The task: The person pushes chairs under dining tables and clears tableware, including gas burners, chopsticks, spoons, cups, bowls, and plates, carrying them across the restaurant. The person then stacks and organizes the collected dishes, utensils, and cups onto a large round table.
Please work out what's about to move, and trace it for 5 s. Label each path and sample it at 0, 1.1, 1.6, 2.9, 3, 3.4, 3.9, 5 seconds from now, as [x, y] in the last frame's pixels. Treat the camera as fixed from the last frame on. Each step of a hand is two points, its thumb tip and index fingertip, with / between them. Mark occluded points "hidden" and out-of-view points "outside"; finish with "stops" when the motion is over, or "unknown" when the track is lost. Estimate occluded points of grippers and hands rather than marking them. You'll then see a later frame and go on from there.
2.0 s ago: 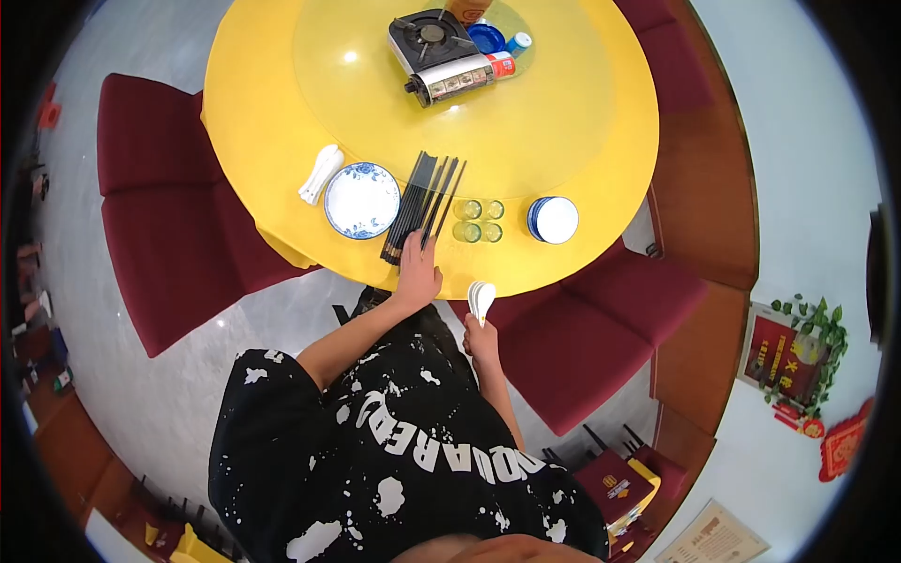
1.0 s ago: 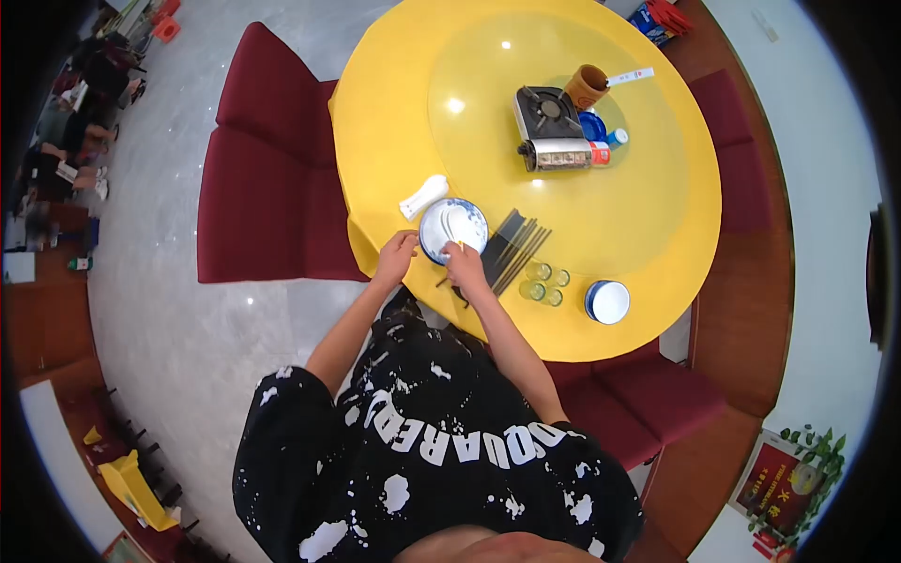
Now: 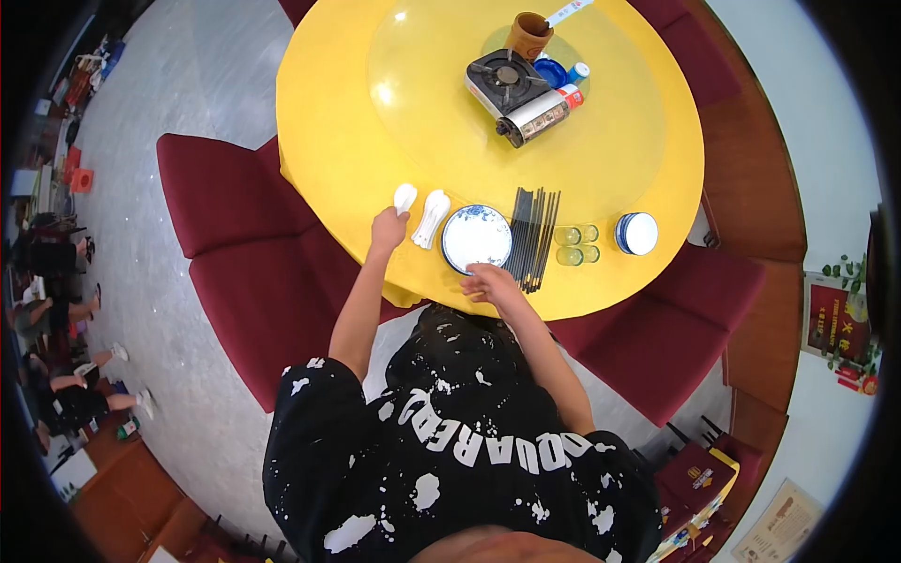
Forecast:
bunch of white ceramic spoons: [404, 200] [423, 197] [415, 211] hidden hidden hidden hidden hidden
left hand: [408, 214]/[398, 218] [427, 224]/[414, 201] [421, 339]/[409, 334] [423, 514]/[427, 511] [419, 517]/[422, 514] [401, 521]/[402, 516] [348, 554]/[350, 552] outside
right hand: [473, 265]/[466, 270] [543, 305]/[534, 305] [528, 317]/[519, 320] [315, 453]/[318, 448] [299, 473]/[301, 467] [303, 512]/[305, 507] [286, 511]/[288, 508] [264, 561]/[265, 560]

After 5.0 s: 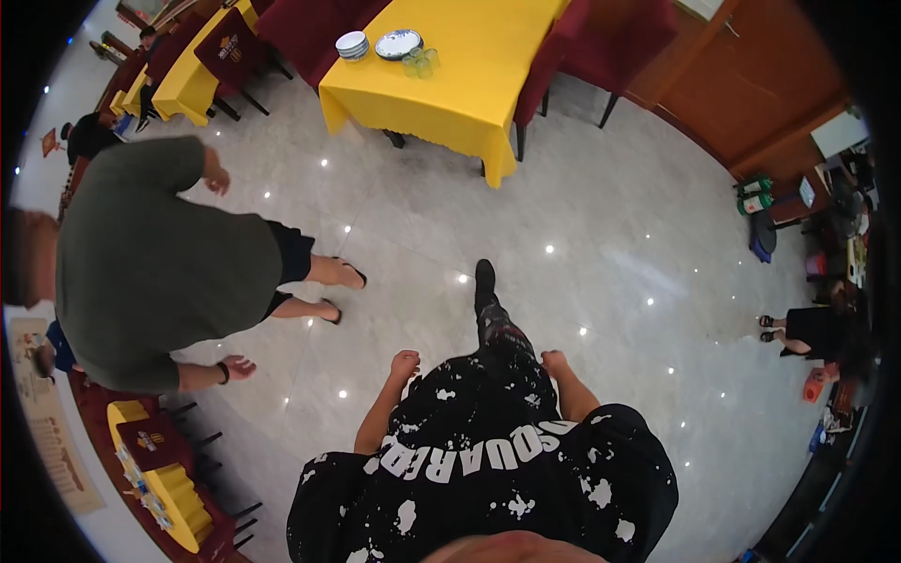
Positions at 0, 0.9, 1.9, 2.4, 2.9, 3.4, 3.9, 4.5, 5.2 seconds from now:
small clear glass cup: [412, 68] [403, 42] [415, 26] [409, 37] [408, 39] [505, 122] [600, 404] outside outside
small clear glass cup: [425, 70] [416, 40] [426, 28] [428, 36] [435, 43] [499, 189] [523, 471] outside outside
small clear glass cup: [418, 56] [418, 56] [419, 52] [414, 61] [412, 62] [500, 143] [579, 389] outside outside
small clear glass cup: [431, 59] [431, 59] [429, 52] [438, 62] [444, 69] [494, 188] [531, 436] outside outside
left hand: [417, 359]/[418, 357] [410, 58]/[403, 51] [418, 45]/[416, 37] [412, 55]/[413, 46] [411, 58]/[413, 45] [493, 142]/[513, 122] [575, 404]/[604, 398] outside outside
right hand: [541, 354]/[540, 362] [414, 60]/[429, 55] [423, 46]/[435, 36] [425, 52]/[440, 45] [429, 56]/[444, 56] [489, 178]/[498, 196] [534, 446]/[525, 453] outside outside

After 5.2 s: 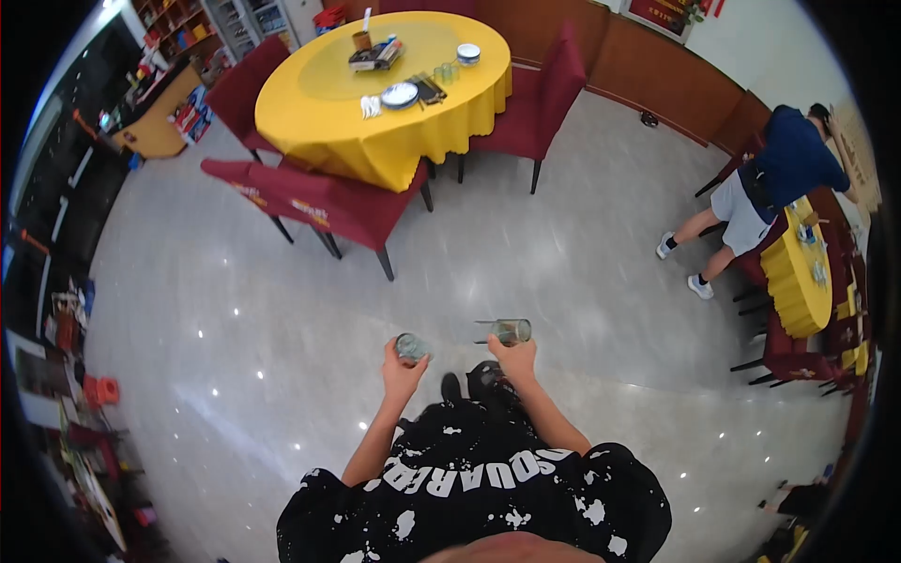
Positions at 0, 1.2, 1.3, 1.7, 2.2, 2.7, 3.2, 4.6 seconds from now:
small clear glass cup: [408, 346] [451, 72] [452, 74] [452, 69] [457, 79] [462, 81] [461, 81] hidden
small clear glass cup: [515, 331] [475, 63] [469, 63] [462, 64] [473, 72] [470, 74] [469, 73] hidden
small clear glass cup: [418, 350] [452, 86] [454, 87] [453, 81] [454, 81] [454, 81] [454, 81] hidden
small clear glass cup: [489, 331] [471, 73] [466, 74] [460, 73] [461, 74] [461, 74] [461, 74] hidden
left hand: [427, 362]/[399, 345] [458, 76]/[445, 73] [459, 77]/[446, 74] [458, 71]/[445, 69] [465, 80]/[450, 79] [468, 83]/[451, 81] [469, 84]/[449, 81] [549, 335]/[548, 330]
right hand: [492, 342]/[498, 337] [468, 68]/[473, 64] [464, 67]/[468, 63] [458, 68]/[459, 64] [471, 77]/[470, 69] [472, 79]/[469, 73] [476, 77]/[473, 69] [429, 411]/[426, 404]

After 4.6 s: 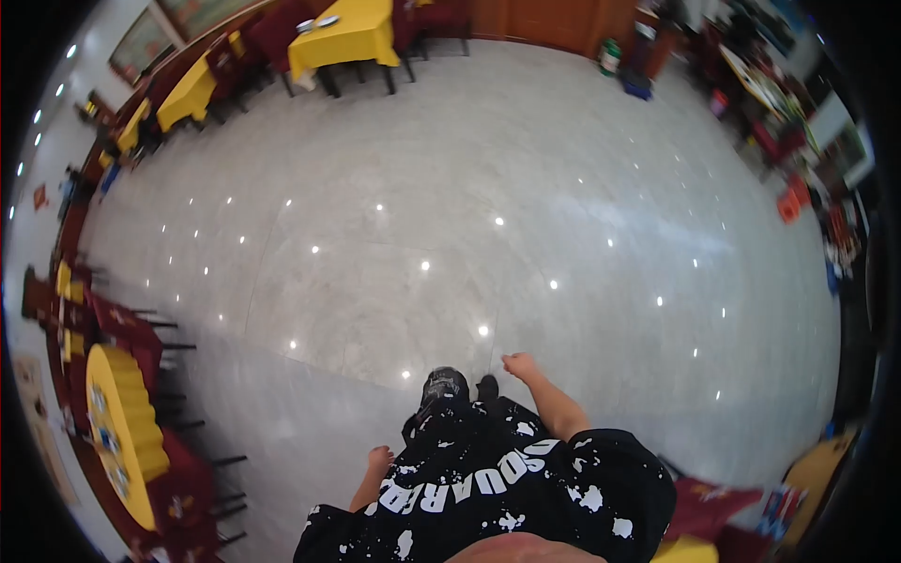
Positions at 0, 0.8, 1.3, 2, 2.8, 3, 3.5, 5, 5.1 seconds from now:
stack of blue-and-white bowls: [306, 25] [306, 25] [306, 25] [306, 25] [309, 21] [321, 14] [327, 14] [320, 43] [320, 47]
stack of blue-and-white plates: [328, 21] [328, 21] [328, 21] [328, 21] [328, 21] [328, 21] [330, 21] [323, 51] [323, 55]
left hand: [392, 445]/[393, 450] [349, 155]/[351, 160] [338, 142]/[339, 147] [299, 46]/[300, 49] [302, 16]/[308, 19] [314, 9]/[319, 12] [321, 6]/[325, 10] [328, 31]/[326, 38] [326, 34]/[322, 41]
right hand: [505, 359]/[509, 366] [464, 169]/[468, 176] [391, 74]/[393, 77] [326, 33]/[326, 36] [312, 11]/[317, 17] [326, 6]/[326, 12] [336, 7]/[334, 13] [321, 45]/[323, 50] [318, 52]/[320, 58]

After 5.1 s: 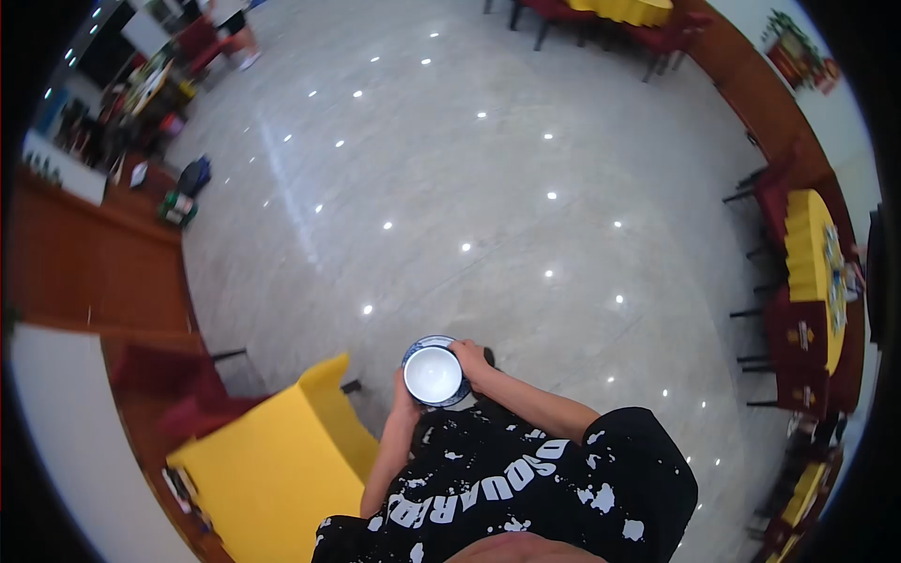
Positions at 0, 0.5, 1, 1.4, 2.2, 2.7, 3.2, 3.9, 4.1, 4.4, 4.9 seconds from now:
stack of blue-and-white bowls: [432, 374] [523, 185] [575, 69] [581, 26] outside outside stops
stack of blue-and-white plates: [436, 372] [522, 192] [574, 74] [581, 30] outside outside stops
left hand: [405, 363]/[425, 360] [511, 154]/[522, 165] [576, 43]/[583, 54] [576, 10]/[583, 16] outside outside outside stops
right hand: [452, 345]/[455, 348] [548, 167]/[537, 176] [595, 66]/[589, 75] [596, 20]/[592, 27] outside outside stops

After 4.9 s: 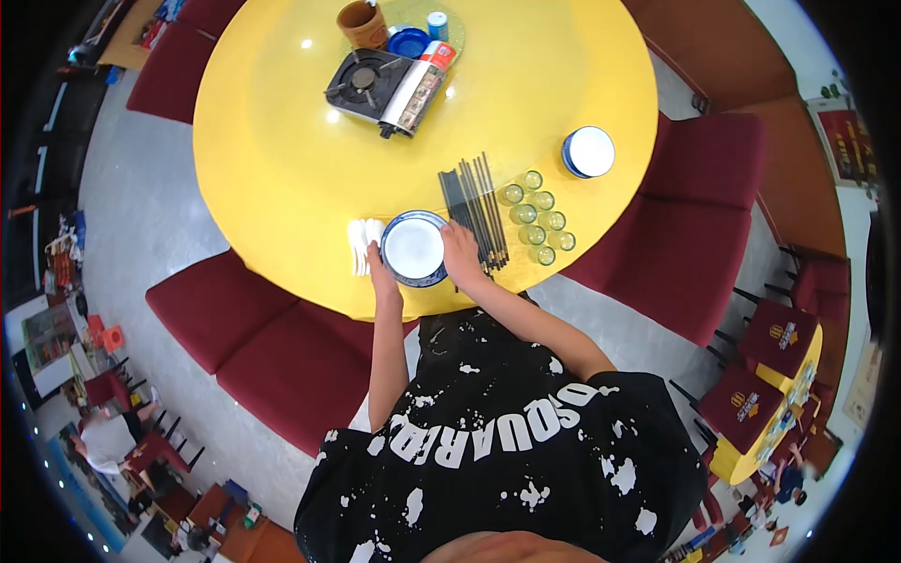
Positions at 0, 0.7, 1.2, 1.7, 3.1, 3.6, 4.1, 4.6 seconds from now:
stack of blue-and-white bowls: [414, 249] [413, 254] [411, 253] [451, 232] [626, 163] [612, 201] stops
left hand: [371, 245]/[377, 236] [377, 247]/[393, 236] [374, 249]/[382, 236] [419, 222]/[429, 203] [615, 155]/[606, 138] [606, 197]/[592, 183] [602, 200]/[584, 183] [466, 266]/[445, 255]
right hand: [446, 229]/[445, 226] [436, 233]/[437, 236] [439, 237]/[441, 231] [478, 220]/[474, 221] [640, 163]/[632, 154] [625, 196]/[614, 193] [622, 195]/[612, 189] [621, 199]/[620, 185]

